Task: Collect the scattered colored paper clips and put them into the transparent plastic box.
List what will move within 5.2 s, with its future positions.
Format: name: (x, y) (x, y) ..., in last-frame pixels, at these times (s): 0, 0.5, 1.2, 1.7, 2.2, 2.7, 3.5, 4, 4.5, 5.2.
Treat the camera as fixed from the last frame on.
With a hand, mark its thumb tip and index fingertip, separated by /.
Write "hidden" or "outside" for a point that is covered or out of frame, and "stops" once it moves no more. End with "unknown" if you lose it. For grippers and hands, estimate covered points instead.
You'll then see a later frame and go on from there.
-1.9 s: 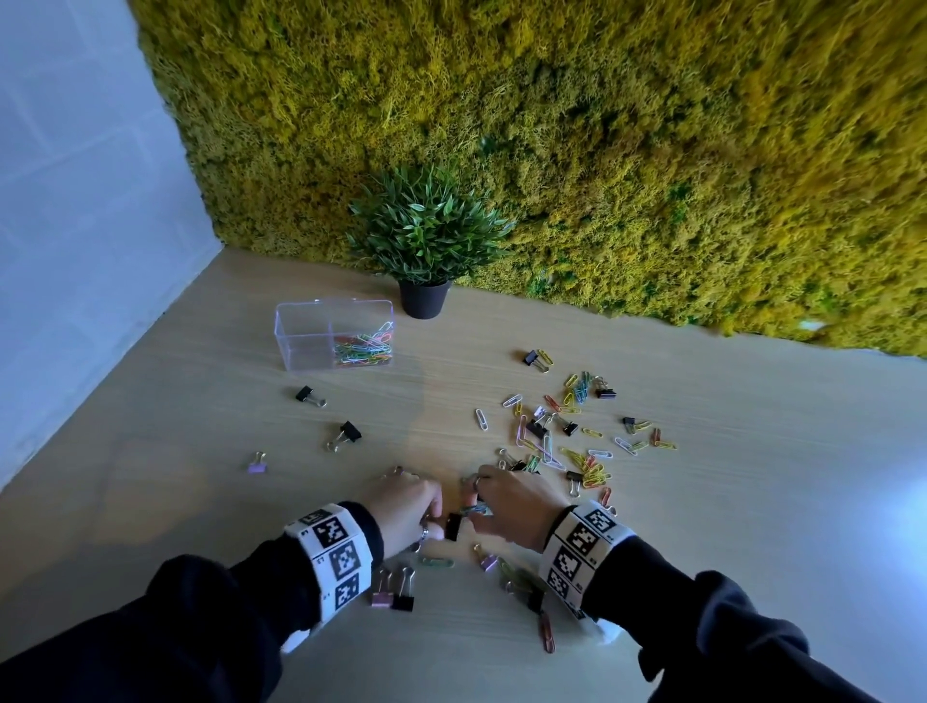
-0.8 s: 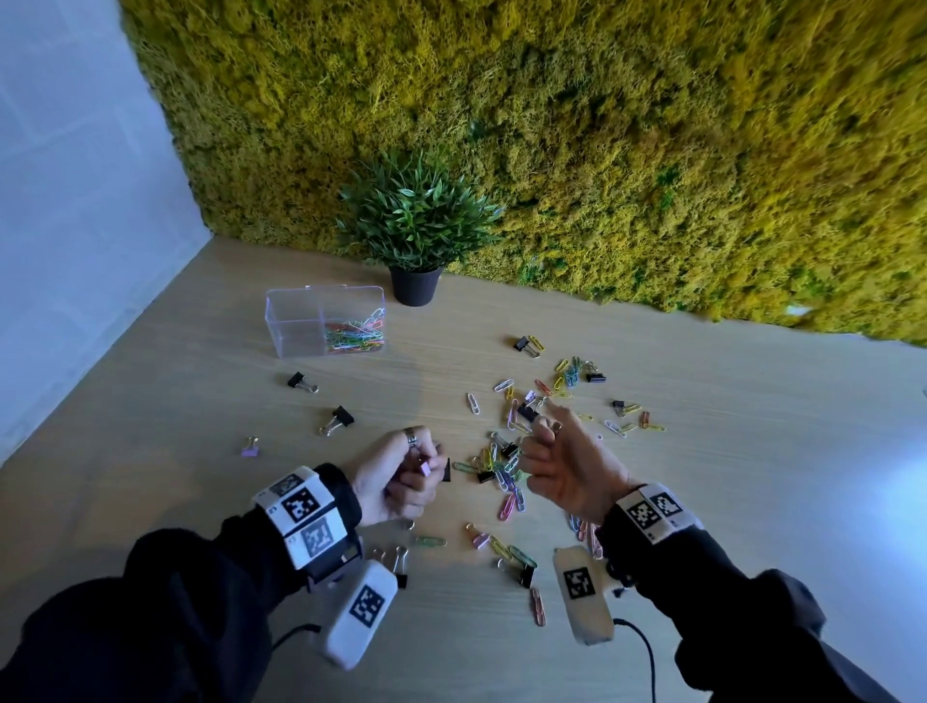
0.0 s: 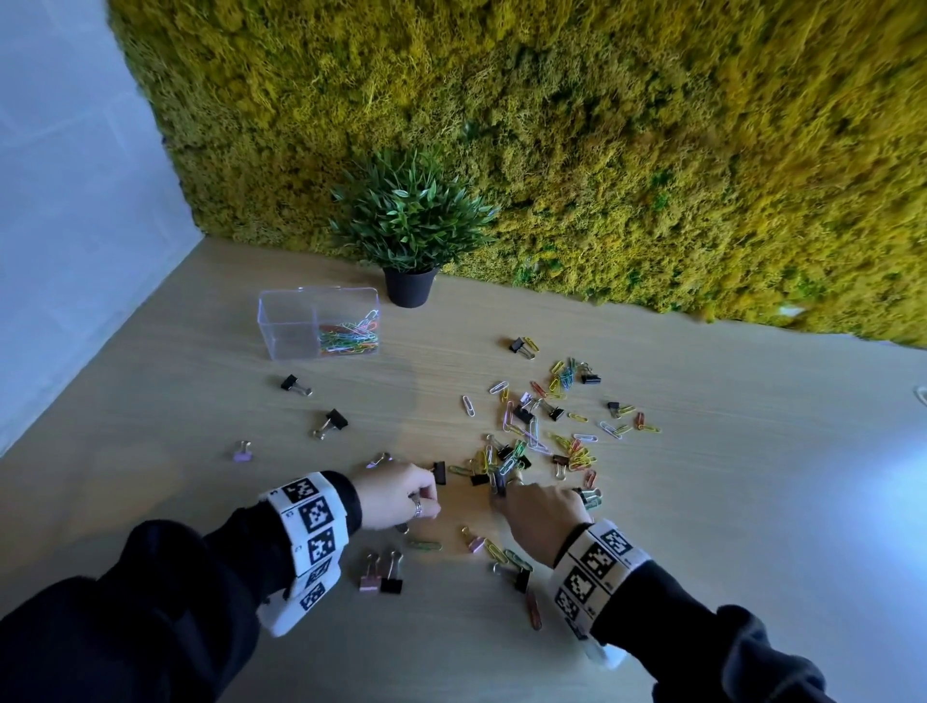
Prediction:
left hand: (440, 506)/(428, 515) (426, 456)/(415, 467) (431, 520)/(423, 526) (347, 335)/(344, 331) (310, 264)/(327, 301) (408, 436)/(408, 442) (456, 468)/(471, 442) (452, 464)/(467, 454) (511, 450)/(483, 449) (492, 467)/(504, 463)
right hand: (517, 494)/(510, 480) (510, 452)/(524, 465) (499, 489)/(513, 505) (441, 348)/(441, 346) (367, 261)/(357, 271) (446, 402)/(441, 405) (490, 485)/(479, 454) (500, 468)/(497, 459) (528, 457)/(523, 462) (549, 427)/(543, 425)

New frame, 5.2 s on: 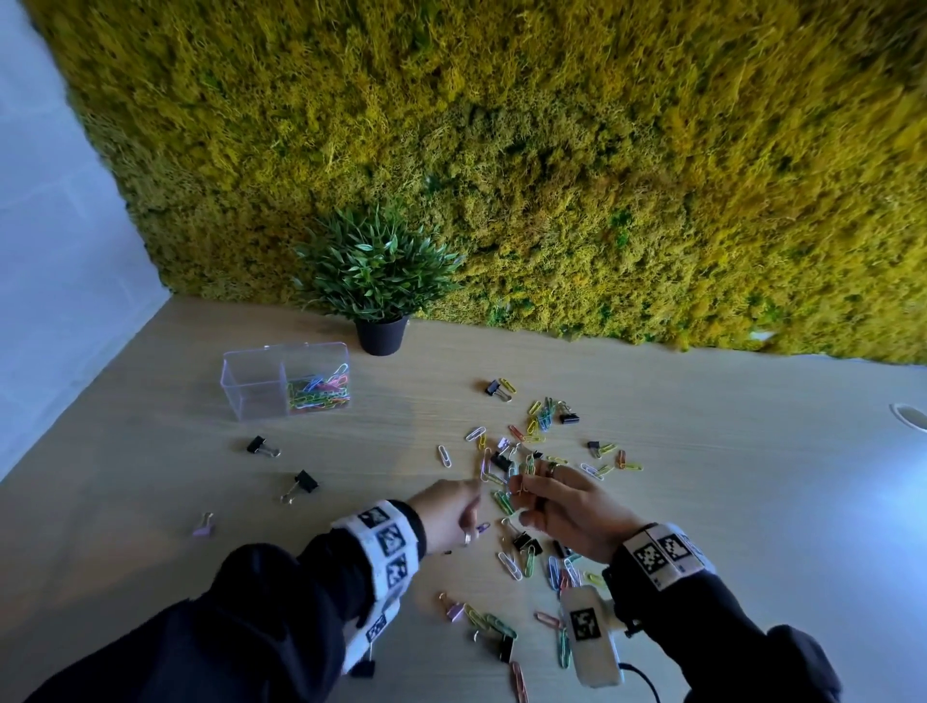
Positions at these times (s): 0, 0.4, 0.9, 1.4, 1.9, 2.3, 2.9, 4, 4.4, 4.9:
bunch of purple and mixed paper clips: (477, 530) (364, 447) (273, 374) hidden hidden hidden hidden hidden hidden hidden
bunch of blue, green and yellow paper clips: (540, 415) (540, 415) (540, 415) (540, 415) (540, 415) (540, 415) (540, 415) (534, 466) (527, 460) (434, 407)
left hand: (469, 523)/(481, 518) (380, 440)/(371, 434) (295, 362)/(294, 356) (267, 321)/(285, 331) (441, 399)/(451, 391) unknown
right hand: (523, 479)/(517, 477) (463, 424)/(476, 443) (434, 458)/(444, 456) (322, 350)/(322, 346) (554, 391)/(547, 397) (538, 422)/(528, 403) (513, 392)/(502, 374) (527, 486)/(517, 452) (523, 466)/(514, 454) (494, 435)/(490, 438)

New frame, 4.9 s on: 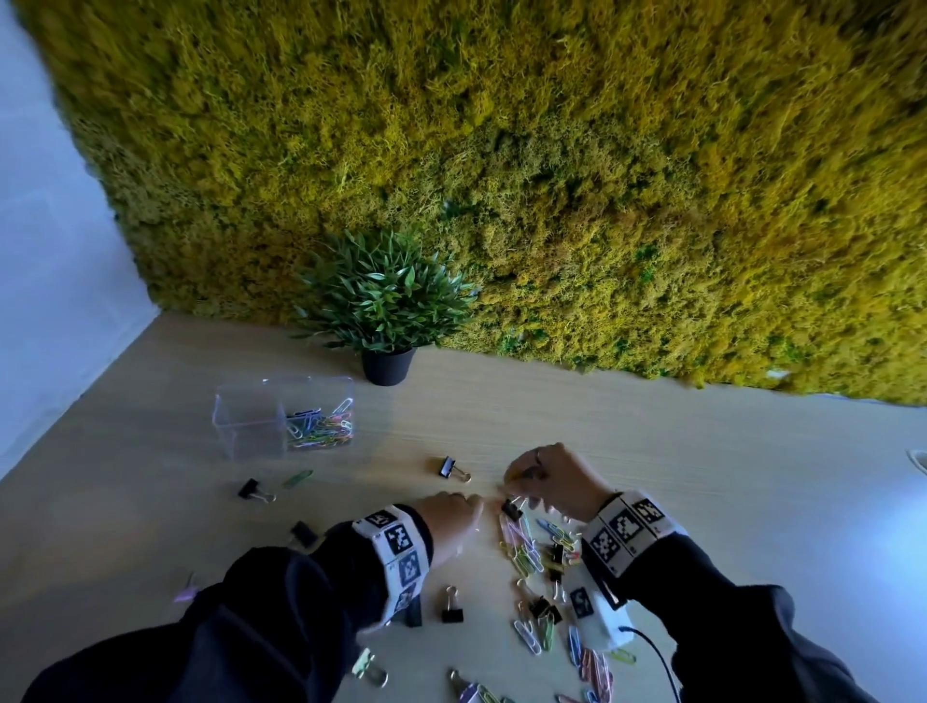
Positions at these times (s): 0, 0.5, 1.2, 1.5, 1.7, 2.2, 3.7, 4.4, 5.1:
bunch of blue, green and yellow paper clips: (443, 449) (333, 385) hidden hidden hidden hidden hidden hidden hidden
bunch of yellow and pink paper clips: hidden hidden hidden hidden hidden hidden (484, 661) (484, 661) (477, 641)
left hand: (450, 530)/(464, 508) (280, 392)/(301, 400) (244, 423)/(272, 369) (312, 452)/(329, 408) (439, 627)/(453, 605) outside/(512, 657) (509, 586)/(512, 589) (513, 651)/(502, 630) (476, 660)/(479, 629)
right hand: (510, 485)/(505, 488) (339, 386)/(337, 383) (411, 503)/(366, 489) (502, 579)/(470, 561) (505, 598)/(486, 573) (543, 702)/(536, 629) (553, 601)/(551, 604) (560, 602)/(562, 574) (560, 590)/(557, 562)

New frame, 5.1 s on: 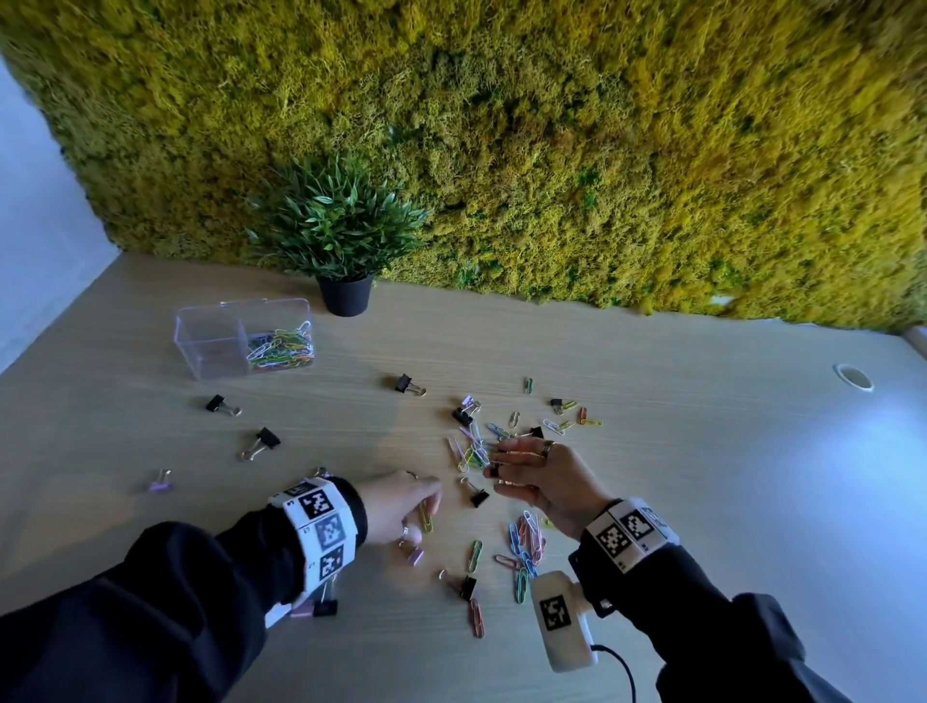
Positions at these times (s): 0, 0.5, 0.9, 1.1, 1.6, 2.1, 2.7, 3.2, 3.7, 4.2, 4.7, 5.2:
bunch of yellow and pink paper clips: (426, 515) hidden hidden hidden hidden hidden (444, 428) (287, 362) (216, 323) (235, 316) hidden hidden
bunch of pink and blue paper clips: (527, 539) (527, 539) (527, 539) (527, 539) (527, 539) (529, 530) (459, 454) (397, 387) (286, 310) (277, 302) hidden hidden
linked pink paper clips: hidden hidden hidden hidden hidden hidden hidden hidden hidden (226, 379) (226, 379) (246, 399)
left hand: (425, 530)/(430, 509) (437, 463)/(421, 473) (427, 442)/(432, 442) (451, 431)/(456, 446) (468, 446)/(462, 451) (456, 466)/(475, 445) (449, 428)/(442, 435) (282, 361)/(283, 355) (235, 309)/(210, 320) (242, 302)/(249, 296) (219, 276)/(241, 275) (206, 336)/(223, 298)
right hand: (499, 471)/(497, 449) (491, 461)/(489, 448) (485, 448)/(488, 438) (486, 442)/(488, 434) (501, 448)/(502, 438) (503, 539)/(541, 511) (506, 467)/(509, 485) (384, 372)/(387, 379) (295, 304)/(306, 304) (290, 300)/(284, 296) (284, 315)/(266, 328) (248, 406)/(257, 385)

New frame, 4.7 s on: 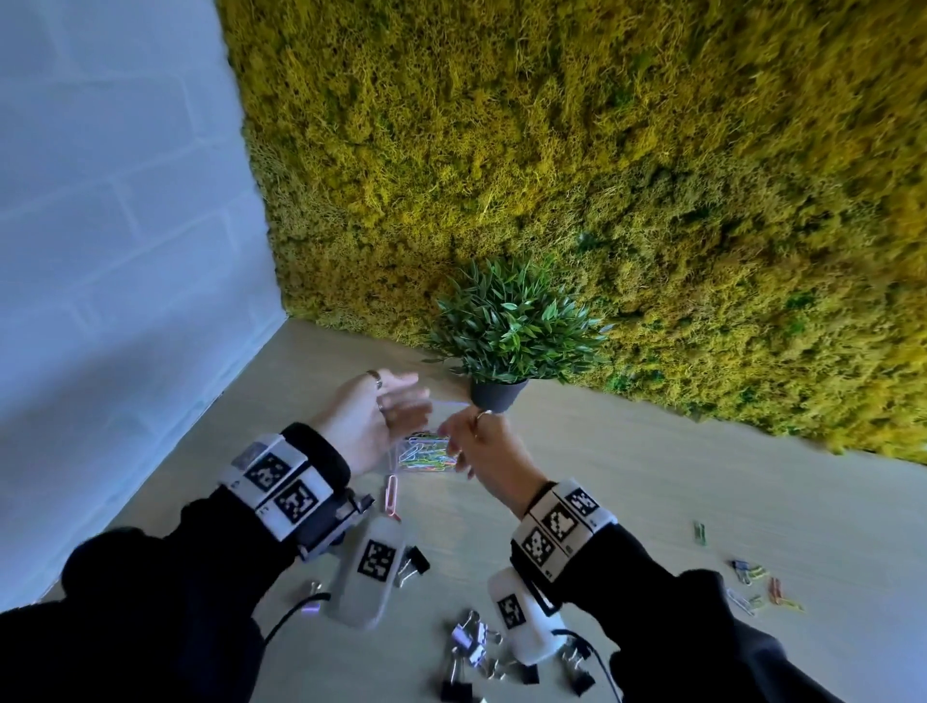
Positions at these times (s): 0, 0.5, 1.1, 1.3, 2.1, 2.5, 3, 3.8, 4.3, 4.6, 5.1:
transparent plastic box: (406, 442) (409, 436) (444, 453) (452, 471) (461, 473) stops
linked pink paper clips: (391, 494) (397, 506) (470, 490) (475, 445) (473, 467) (473, 467) (473, 467) hidden hidden hidden hidden
bunch of yellow paper clips: hidden hidden hidden hidden (710, 646) (710, 646) (720, 644) hidden hidden (503, 467) (503, 467)
left hand: (404, 382)/(422, 381) (372, 435)/(390, 393) (403, 465)/(422, 411) (417, 478)/(437, 424) (622, 573)/(661, 552) (655, 595)/(690, 560) (664, 600)/(664, 599) (650, 558)/(648, 558) (487, 452)/(501, 454) (462, 457)/(474, 455) (587, 560)/(591, 545)
right hand: (455, 427)/(437, 440) (398, 515)/(404, 486) (477, 495)/(474, 500) (490, 442)/(480, 438) (699, 560)/(686, 535) (713, 642)/(702, 608) (713, 650)/(704, 644) (710, 651)/(713, 649) (559, 464)/(550, 453) (537, 437)/(532, 428) (616, 591)/(620, 561)

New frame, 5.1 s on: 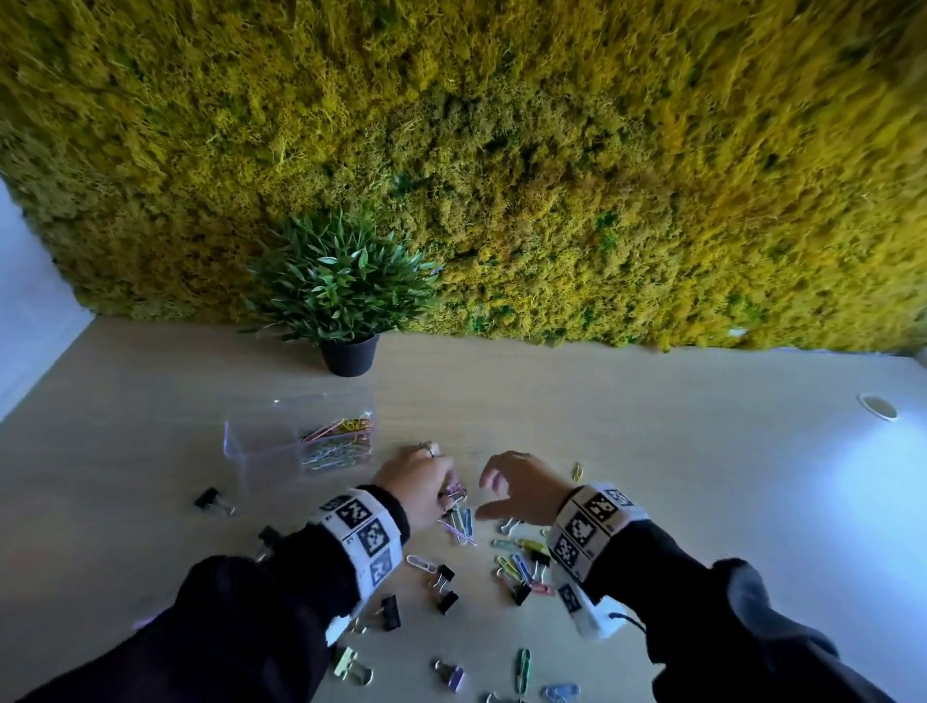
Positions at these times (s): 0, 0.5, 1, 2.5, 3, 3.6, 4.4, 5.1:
left hand: (447, 493)/(453, 478) (432, 486)/(446, 463) (476, 539)/(473, 534) (475, 492)/(466, 500) (493, 544)/(498, 532) (488, 509)/(496, 529) (289, 381)/(321, 411) (297, 458)/(282, 391)
right hand: (476, 513)/(482, 486) (462, 528)/(470, 525) (497, 528)/(498, 510) (569, 528)/(557, 528) (530, 561)/(540, 558) (551, 508)/(570, 514) (373, 386)/(375, 381) (409, 386)/(393, 387)

